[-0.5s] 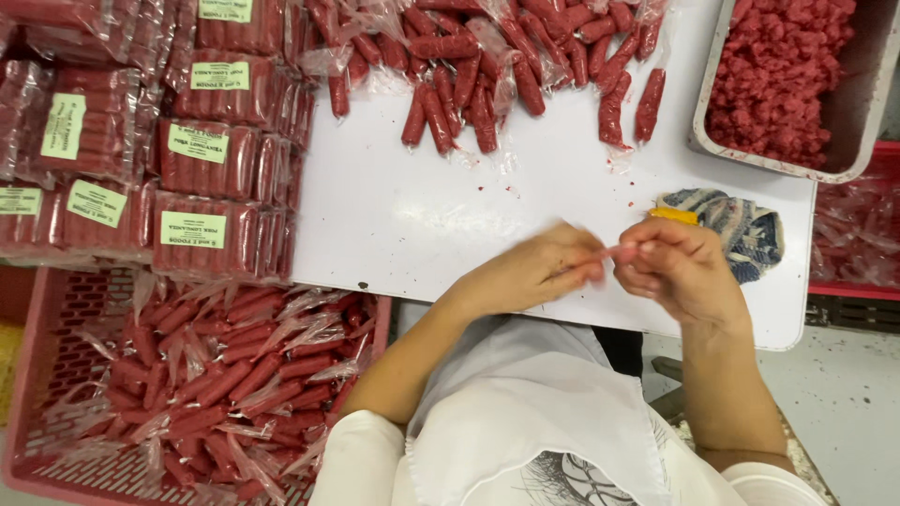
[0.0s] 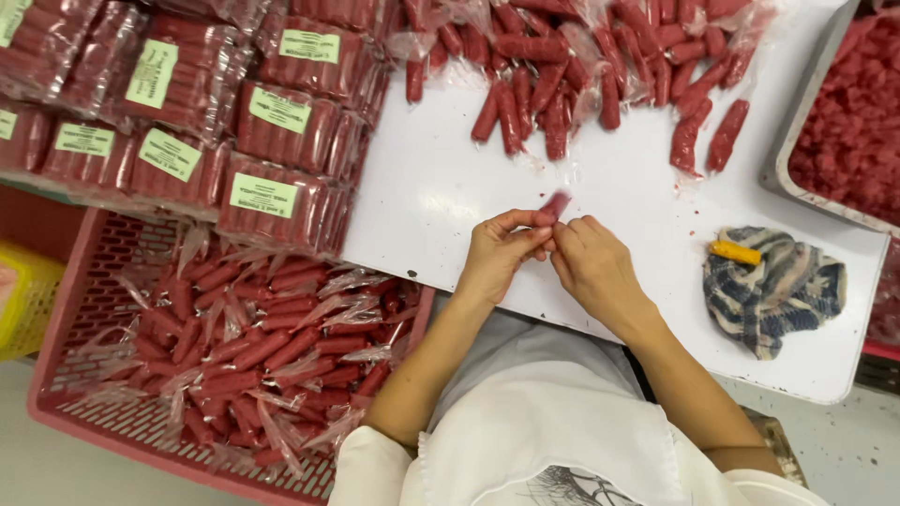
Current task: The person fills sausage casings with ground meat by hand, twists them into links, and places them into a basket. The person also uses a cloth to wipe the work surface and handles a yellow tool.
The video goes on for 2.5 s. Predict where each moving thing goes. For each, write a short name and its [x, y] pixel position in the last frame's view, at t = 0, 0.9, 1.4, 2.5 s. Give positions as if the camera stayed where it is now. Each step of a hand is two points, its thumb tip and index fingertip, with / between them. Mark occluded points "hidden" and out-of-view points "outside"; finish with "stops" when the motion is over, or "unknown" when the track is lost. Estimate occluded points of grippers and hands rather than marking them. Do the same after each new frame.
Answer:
red sausage in clear casing: [553, 211] [597, 263] [554, 256] hidden
left hand: [551, 231]/[549, 219] [608, 240]/[605, 238] [556, 228]/[565, 231] [320, 321]/[316, 315]
right hand: [555, 242]/[555, 235] [619, 255]/[612, 232] [566, 232]/[564, 222] [539, 156]/[541, 148]

